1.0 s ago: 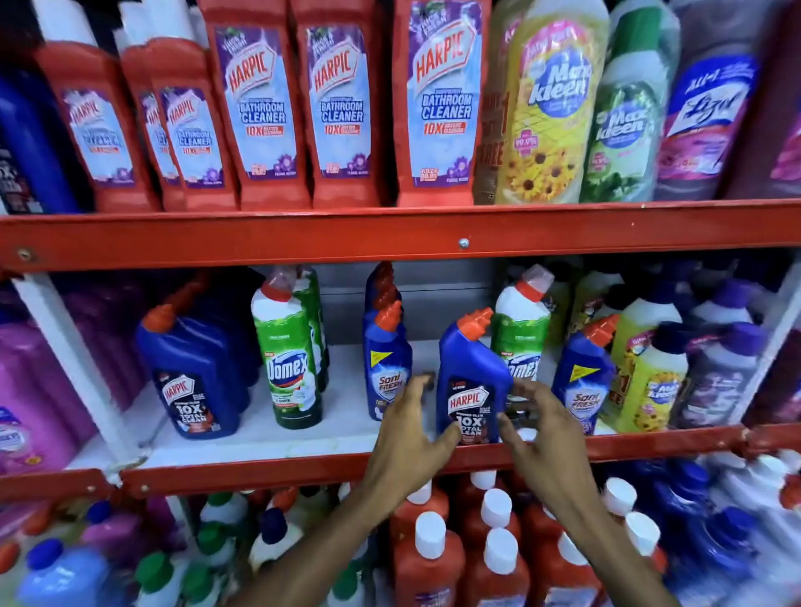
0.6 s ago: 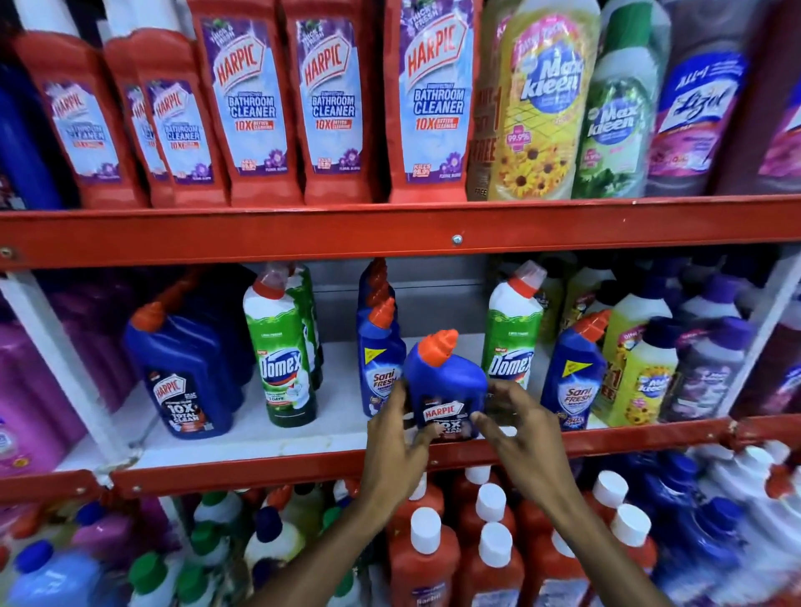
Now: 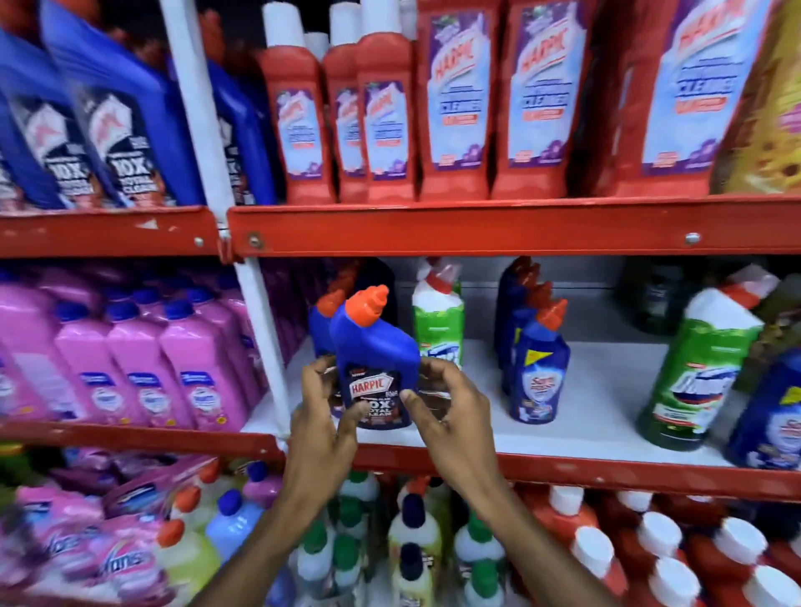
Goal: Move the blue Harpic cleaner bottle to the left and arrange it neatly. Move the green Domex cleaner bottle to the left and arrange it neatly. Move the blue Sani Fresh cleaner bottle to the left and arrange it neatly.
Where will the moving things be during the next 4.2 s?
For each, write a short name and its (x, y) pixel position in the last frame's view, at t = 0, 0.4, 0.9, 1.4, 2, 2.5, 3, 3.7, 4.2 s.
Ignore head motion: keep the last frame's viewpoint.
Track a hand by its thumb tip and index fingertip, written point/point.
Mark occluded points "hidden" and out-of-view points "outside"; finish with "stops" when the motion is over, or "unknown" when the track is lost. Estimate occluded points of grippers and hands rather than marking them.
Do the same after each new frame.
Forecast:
blue Harpic bottle with orange cap: (374, 363) (334, 382) stops
green Domex bottle with white top: (701, 363) (701, 363) (701, 363) (701, 363) (693, 360) (584, 374) (435, 361) stops
left hand: (376, 390)/(342, 354) (324, 401)/(313, 373) (381, 425)/(359, 373) (627, 446)/(619, 362) (703, 424)/(660, 377) (612, 435)/(555, 375) (444, 418)/(419, 370) (511, 438)/(503, 371) (726, 469)/(721, 400)
right hand: (407, 392)/(413, 362) (364, 402)/(370, 379) (444, 425)/(448, 375) (681, 436)/(730, 373) (742, 443)/(726, 396) (616, 424)/(619, 390) (463, 406)/(461, 378) (580, 436)/(586, 377) outside

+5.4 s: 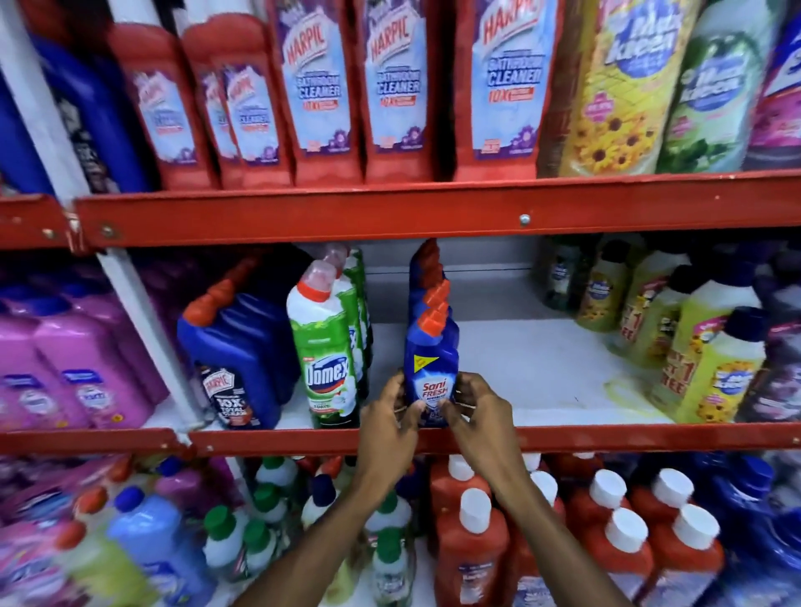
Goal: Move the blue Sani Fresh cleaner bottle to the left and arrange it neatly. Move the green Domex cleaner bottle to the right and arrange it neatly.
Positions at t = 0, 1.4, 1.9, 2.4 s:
left hand: (419, 398)/(410, 369) (293, 418)/(302, 394) (305, 392)/(326, 373) (214, 420)/(212, 405)
right hand: (444, 404)/(446, 382) (423, 416)/(406, 409) (354, 392)/(334, 372) (304, 415)/(291, 403)

